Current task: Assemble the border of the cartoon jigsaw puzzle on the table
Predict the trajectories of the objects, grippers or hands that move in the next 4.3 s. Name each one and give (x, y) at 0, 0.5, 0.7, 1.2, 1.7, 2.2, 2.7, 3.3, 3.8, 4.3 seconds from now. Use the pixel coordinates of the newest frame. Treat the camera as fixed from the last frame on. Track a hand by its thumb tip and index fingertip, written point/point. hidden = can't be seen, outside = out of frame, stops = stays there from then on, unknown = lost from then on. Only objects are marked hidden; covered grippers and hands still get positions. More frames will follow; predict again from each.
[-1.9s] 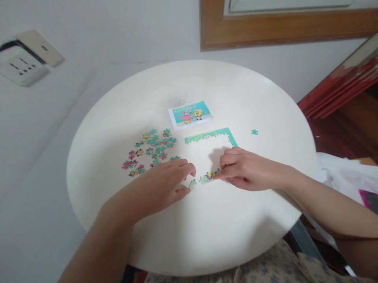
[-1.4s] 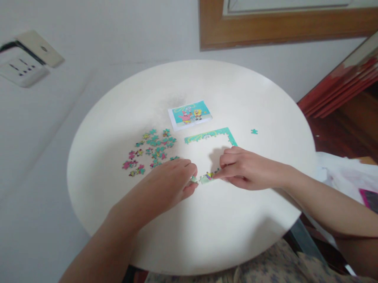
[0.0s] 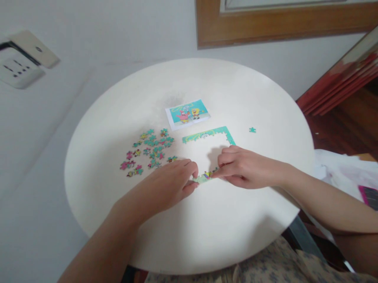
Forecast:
left hand: (192, 182)/(192, 182) (191, 182)/(191, 177) (190, 183)/(192, 177) (192, 182)/(193, 178) (190, 181)/(187, 180) (189, 179)/(187, 180) (189, 180)/(186, 181) (189, 180)/(188, 182) (188, 178)/(185, 182) (186, 177)/(183, 182)
right hand: (222, 178)/(211, 182) (222, 178)/(212, 182) (222, 177)/(212, 180) (249, 134)/(237, 133) (246, 145)/(231, 144) stops

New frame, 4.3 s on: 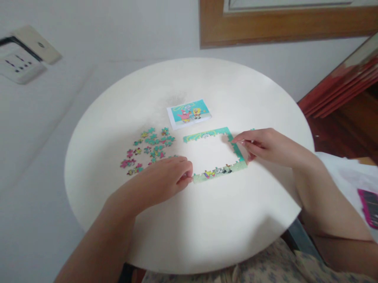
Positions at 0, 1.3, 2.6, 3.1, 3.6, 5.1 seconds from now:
teal edge puzzle piece: hidden (254, 131) (196, 163) (193, 170) (194, 172) (194, 174)
left hand: (186, 176)/(183, 181) (183, 167)/(179, 172) (193, 159)/(191, 167) (190, 167)/(189, 173) (191, 167)/(189, 173) (191, 168)/(186, 169)
right hand: (245, 146)/(231, 146) (257, 132)/(255, 132) (206, 157)/(202, 160) (206, 187)/(197, 186) stops

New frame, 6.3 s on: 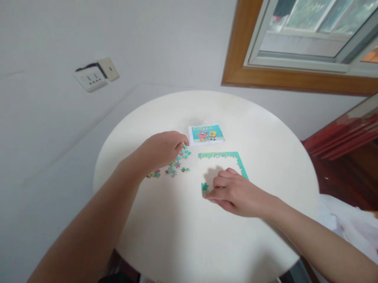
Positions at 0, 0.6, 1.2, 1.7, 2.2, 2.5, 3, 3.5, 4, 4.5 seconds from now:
left hand: (179, 142)/(186, 146) (167, 148)/(169, 149) (159, 150)/(165, 149) (159, 151)/(167, 151) (159, 153)/(168, 151) (162, 154)/(170, 152) (161, 150)/(173, 148) (155, 144)/(169, 141) (156, 145)/(169, 142) (160, 147)/(178, 144)
right hand: (213, 202)/(205, 200) (220, 188)/(210, 188) (229, 174)/(219, 174) stops

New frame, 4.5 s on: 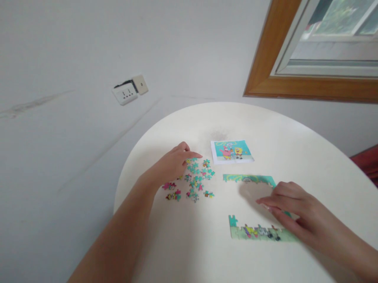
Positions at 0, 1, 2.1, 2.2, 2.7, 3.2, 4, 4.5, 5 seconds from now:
left hand: (182, 162)/(201, 159) (179, 160)/(189, 159) (176, 170)/(182, 167) (176, 169)/(182, 166) (171, 163)/(178, 162) (177, 169)/(185, 165) (182, 169)/(188, 170) (182, 171)/(188, 171) (181, 172)/(188, 169)
right hand: (270, 207)/(258, 206) (273, 205)/(260, 205) (292, 178)/(281, 176) (297, 173)/(288, 171) (299, 172)/(290, 170) (297, 176)/(288, 173) (292, 179)/(285, 177) stops

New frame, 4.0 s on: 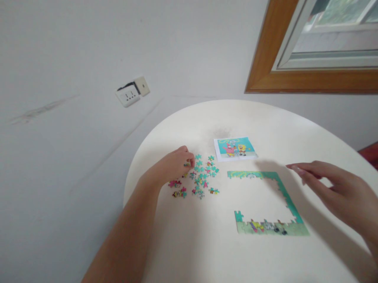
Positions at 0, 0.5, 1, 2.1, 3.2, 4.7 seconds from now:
left hand: (187, 167)/(193, 168) (187, 169)/(192, 169) (186, 170)/(192, 167) (187, 168)/(190, 166) (188, 170)/(197, 169) (188, 176)/(193, 174)

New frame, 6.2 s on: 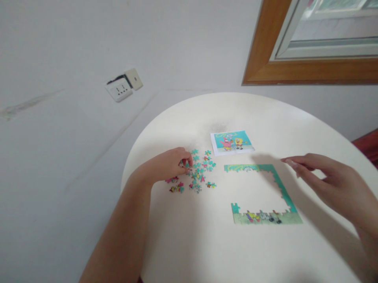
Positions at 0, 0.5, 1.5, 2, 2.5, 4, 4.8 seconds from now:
left hand: (188, 171)/(189, 169) (188, 171)/(189, 169) (188, 171)/(189, 170) (193, 171)/(196, 168) (193, 173)/(199, 173) (184, 165)/(193, 163) (185, 162)/(197, 162)

